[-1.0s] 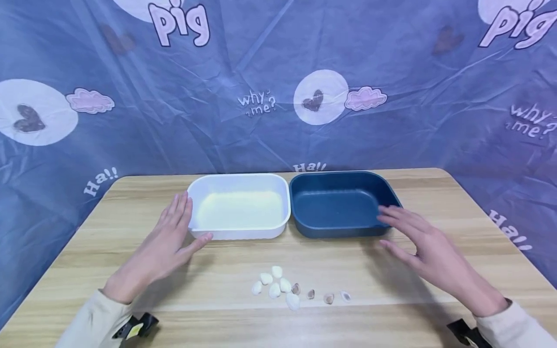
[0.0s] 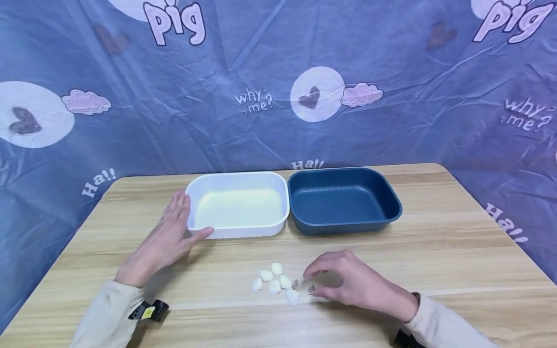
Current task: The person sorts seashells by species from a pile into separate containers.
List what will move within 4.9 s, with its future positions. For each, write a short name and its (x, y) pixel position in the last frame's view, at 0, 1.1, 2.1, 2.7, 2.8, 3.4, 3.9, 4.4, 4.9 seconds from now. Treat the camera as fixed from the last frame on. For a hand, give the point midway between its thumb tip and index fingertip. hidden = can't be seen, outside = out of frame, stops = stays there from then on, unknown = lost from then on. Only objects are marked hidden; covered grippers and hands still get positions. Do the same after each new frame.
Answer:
white seashell: (292, 297) (294, 297) (290, 287) (275, 244) (272, 234) hidden hidden (253, 210) (253, 210)
right hand: (314, 290) (298, 305) (296, 295) (280, 249) (277, 240) (262, 214) (256, 208) (266, 197) (276, 222)

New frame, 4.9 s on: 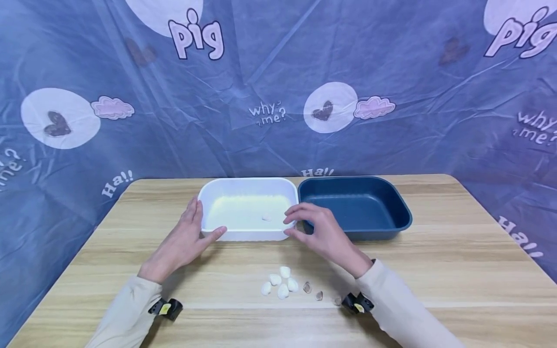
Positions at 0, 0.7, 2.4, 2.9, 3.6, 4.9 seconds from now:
white seashell: (292, 284) (292, 284) (290, 280) (280, 258) (255, 216) (249, 222)
right hand: (289, 230) (300, 277) (296, 287) (285, 264) (259, 218) (262, 216)

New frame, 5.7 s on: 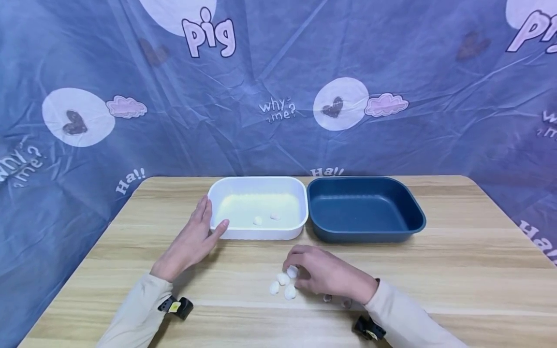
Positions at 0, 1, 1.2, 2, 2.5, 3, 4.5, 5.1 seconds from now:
white seashell: (292, 272) (293, 274) (293, 274) (286, 275) (279, 261) (274, 224) hidden (265, 214)
right hand: (296, 282) (296, 280) (298, 279) (290, 283) (283, 266) (277, 227) (271, 216) (274, 222)

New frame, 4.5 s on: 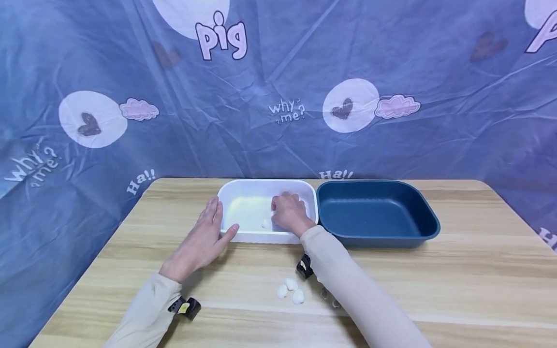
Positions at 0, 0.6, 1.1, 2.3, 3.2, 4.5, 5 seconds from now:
white seashell: (298, 296) (298, 296) (298, 296) (299, 298) (294, 290) (284, 230) (280, 220)
right hand: (280, 217) (283, 223) (304, 287) (304, 306) (299, 298) (289, 233) (284, 223)

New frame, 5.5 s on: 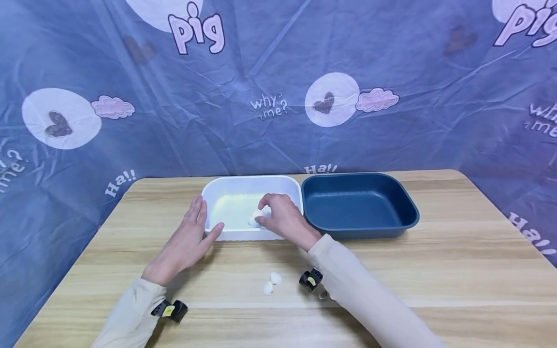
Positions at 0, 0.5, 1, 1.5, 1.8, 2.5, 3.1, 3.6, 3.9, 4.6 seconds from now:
white seashell: (258, 215) (252, 212) (249, 203) (248, 206) (248, 208) stops
right hand: (262, 216) (256, 214) (253, 207) (251, 213) (252, 215) (258, 217) (270, 257) (278, 271) (281, 281) (282, 284)

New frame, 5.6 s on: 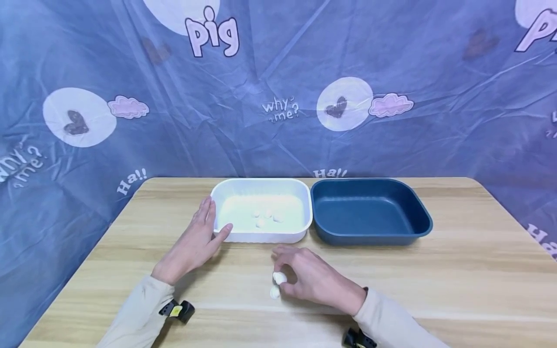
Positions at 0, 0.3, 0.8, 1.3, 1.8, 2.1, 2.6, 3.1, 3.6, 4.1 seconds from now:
white seashell: (279, 277) (279, 272) (273, 257) (273, 226) (273, 216) (271, 220) stops
right hand: (285, 285) (283, 279) (277, 261) (277, 228) (277, 219) (278, 221) (275, 227) (274, 225) (269, 235) (276, 292)

